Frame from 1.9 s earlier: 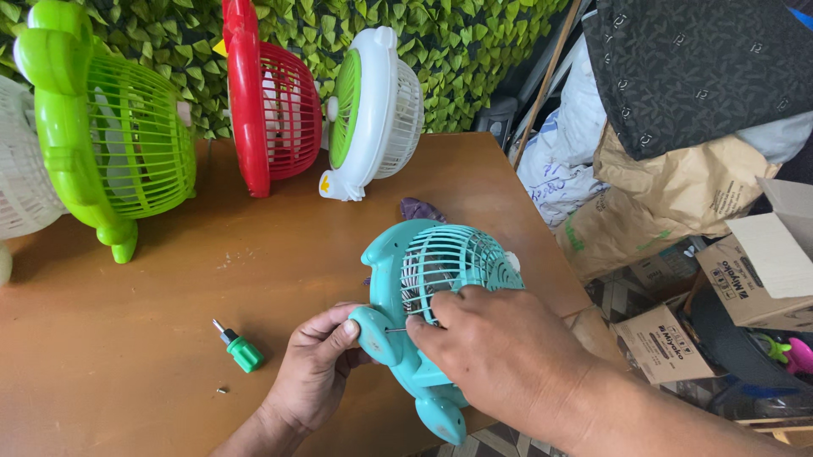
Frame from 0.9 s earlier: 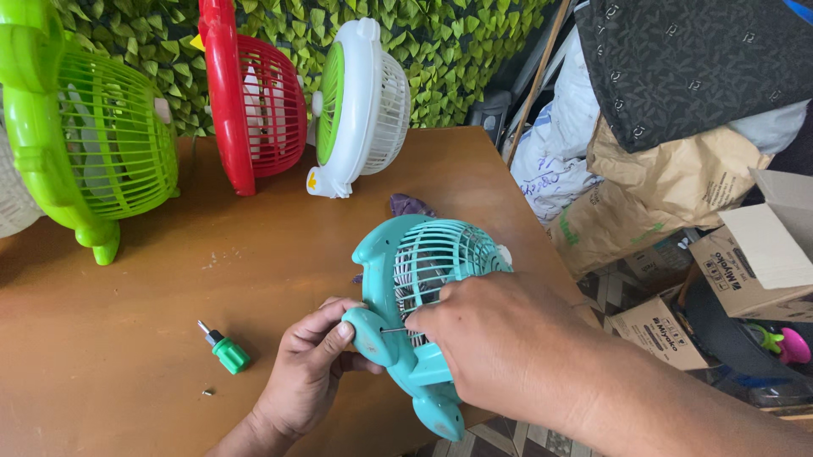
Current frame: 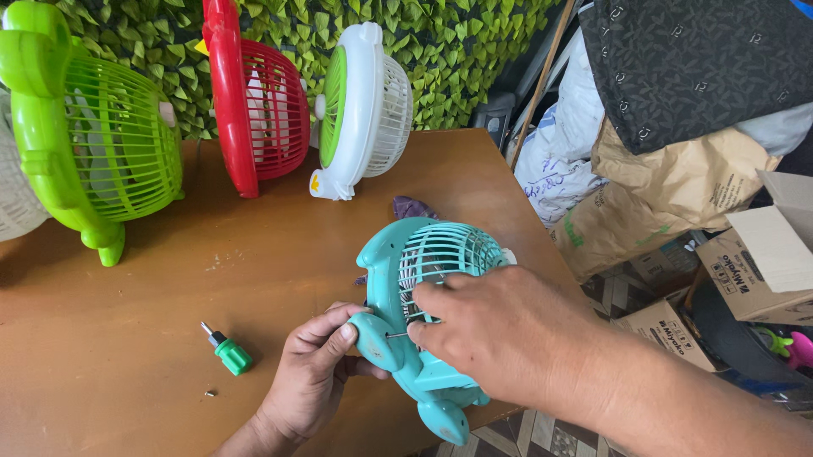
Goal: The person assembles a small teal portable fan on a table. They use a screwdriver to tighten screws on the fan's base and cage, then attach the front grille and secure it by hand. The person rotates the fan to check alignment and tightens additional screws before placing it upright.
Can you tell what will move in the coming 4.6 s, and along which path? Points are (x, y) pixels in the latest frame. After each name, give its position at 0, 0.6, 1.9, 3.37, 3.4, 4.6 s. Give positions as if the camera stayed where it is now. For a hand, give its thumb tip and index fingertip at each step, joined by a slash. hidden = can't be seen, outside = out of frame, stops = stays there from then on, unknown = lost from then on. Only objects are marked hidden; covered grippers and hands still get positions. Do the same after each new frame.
thin yellow-handled screwdriver: (400, 335) (383, 334) hidden (293, 308) stops
stubby green screwdriver: (229, 352) (229, 352) (229, 352) (349, 311) (364, 315) (427, 399)
left hand: (350, 327)/(372, 314) (345, 319)/(365, 311) (343, 322)/(365, 311) (316, 359)/(312, 329) (328, 367)/(322, 337) (364, 425)/(367, 391)
right hand: (445, 358)/(435, 341) (420, 365)/(417, 351) (413, 347)/(387, 338) (343, 325)/(337, 306) (360, 327)/(354, 306) (432, 409)/(425, 387)

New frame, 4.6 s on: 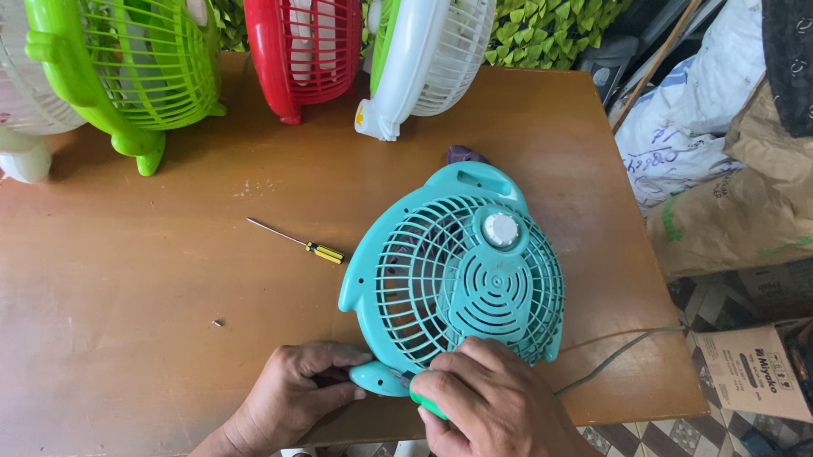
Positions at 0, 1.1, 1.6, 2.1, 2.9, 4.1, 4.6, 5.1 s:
teal portable fan: (455, 282) (454, 295) (543, 301) (627, 310) (594, 299) (572, 308) (557, 312) (536, 305)
stubby green screwdriver: (426, 399) (498, 348) (620, 266) (691, 294) outside (584, 320) (641, 274) (480, 365)
left hand: (359, 393)/(370, 358) (388, 347)/(398, 316) (469, 257)/(478, 241) (526, 250)/(526, 237) (471, 219)/(483, 211) (465, 262)/(469, 248) (450, 254)/(460, 244) (410, 256)/(425, 249)
right hand: (430, 409)/(424, 386) (493, 336)/(497, 314) (580, 252)/(553, 242) (596, 285)/(575, 263) (670, 276)/(655, 252) (492, 293)/(489, 255) (506, 245)/(528, 194) (327, 323)/(329, 295)

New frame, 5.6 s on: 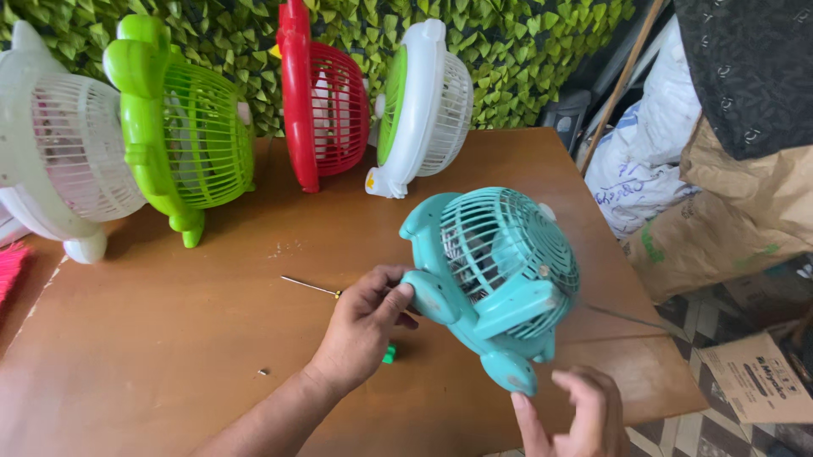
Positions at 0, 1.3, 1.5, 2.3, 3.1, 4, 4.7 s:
teal portable fan: (492, 273) (505, 211) (511, 201) (544, 203) (572, 215) (612, 212) (603, 222)
left hand: (402, 286)/(419, 279) (505, 270)/(443, 209) (486, 228)/(416, 174) (527, 204)/(471, 122) (562, 242)/(567, 165) (603, 300)/(678, 210) (609, 301)/(684, 218)
right hand: (501, 394)/(530, 370) (520, 280)/(542, 269) (531, 263)/(554, 259) (578, 262)/(595, 263) (571, 298)/(603, 199) (579, 298)/(703, 218) (572, 307)/(702, 221)

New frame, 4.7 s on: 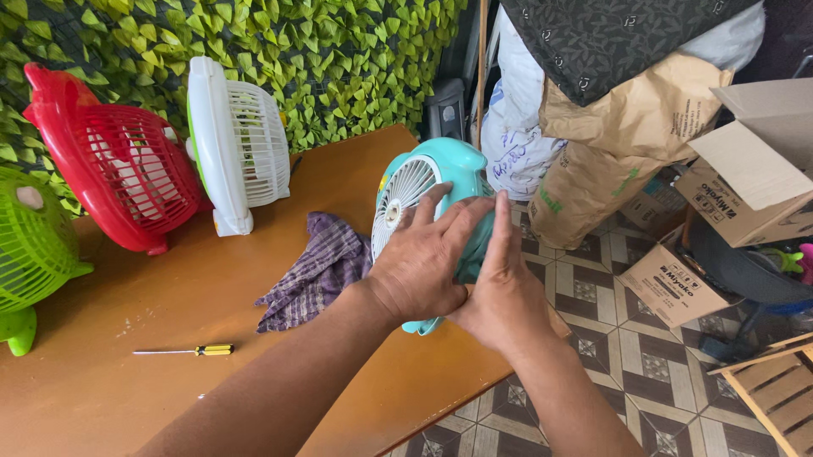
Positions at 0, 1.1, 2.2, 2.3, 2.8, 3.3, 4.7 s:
teal portable fan: (432, 216) (397, 227) (414, 238) (414, 238) (412, 235) (414, 241) (424, 247)
left hand: (460, 288)/(491, 195) (454, 296)/(469, 280) (407, 313)/(441, 252) (408, 315)/(439, 257) (403, 301)/(412, 268) (407, 291)/(417, 263) (422, 278)/(432, 249)
right hand: (435, 302)/(508, 193) (469, 290)/(462, 275) (451, 297)/(473, 264) (452, 299)/(472, 266) (454, 291)/(470, 258) (456, 283)/(471, 253) (465, 273)/(496, 245)

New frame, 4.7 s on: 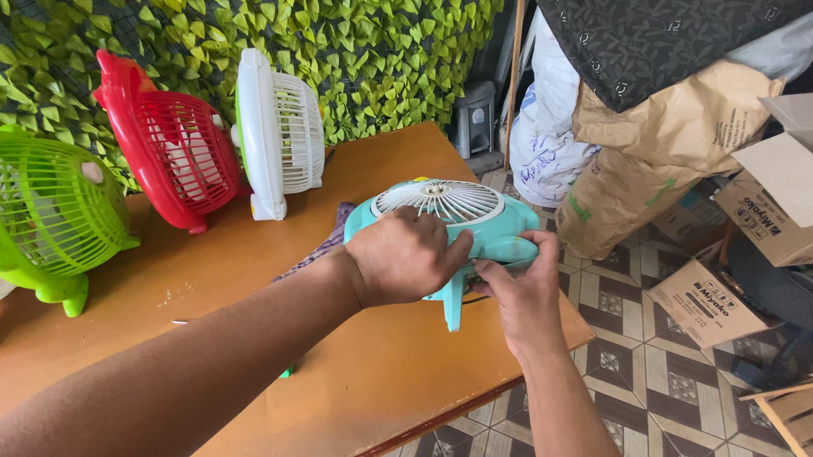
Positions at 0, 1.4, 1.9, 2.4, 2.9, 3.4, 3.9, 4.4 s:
teal portable fan: (445, 235) (424, 251) (440, 247) (440, 252) (440, 250) (453, 243) (457, 242) (451, 247)
left hand: (441, 263)/(453, 236) (412, 353)/(459, 290) (459, 296)/(486, 260) (521, 293)/(517, 258) (530, 266)/(514, 249) (565, 279)/(544, 249) (572, 274)/(545, 244) (565, 278)/(541, 246)
right hand: (482, 262)/(514, 238) (498, 285)/(499, 262) (517, 288)/(513, 276) (531, 291)/(522, 283) (475, 305)/(526, 280) (506, 306)/(536, 292) stops

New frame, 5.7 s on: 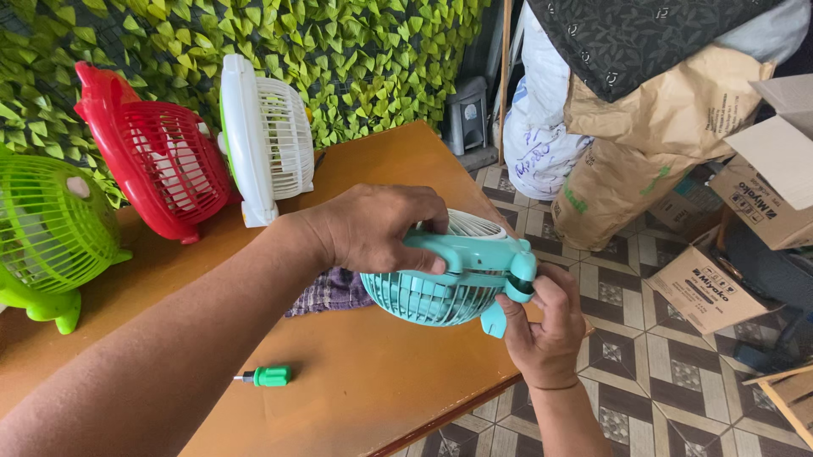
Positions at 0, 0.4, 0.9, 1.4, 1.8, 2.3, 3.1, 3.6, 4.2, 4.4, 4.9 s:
teal portable fan: (440, 267) (445, 267) (445, 261) (435, 267) (439, 272) (425, 251) (395, 290) (380, 287) (375, 267) (387, 268) (395, 274)
thin yellow-handled screwdriver: (232, 331) (232, 331) (232, 331) (232, 331) (232, 331) (232, 331) (232, 331) (232, 331) (232, 331) (239, 351) (263, 414)
left hand: (439, 271)/(434, 234) (465, 251)/(456, 228) (471, 239)/(467, 217) (440, 237)/(440, 226) (443, 273)/(442, 234) (428, 218)/(429, 173) (389, 206)/(420, 178) (370, 206)/(404, 176) (328, 184)/(353, 156) (332, 193)/(356, 161) (344, 199)/(369, 168)
right hand: (495, 291)/(530, 274) (506, 272)/(548, 250) (466, 262)/(482, 245) (472, 264)/(483, 248) (470, 278)/(491, 253) (438, 239)/(471, 197) (402, 214)/(437, 183) (403, 186)/(424, 174) (222, 387)/(212, 347) (252, 331)/(254, 315) (328, 425)/(308, 402)

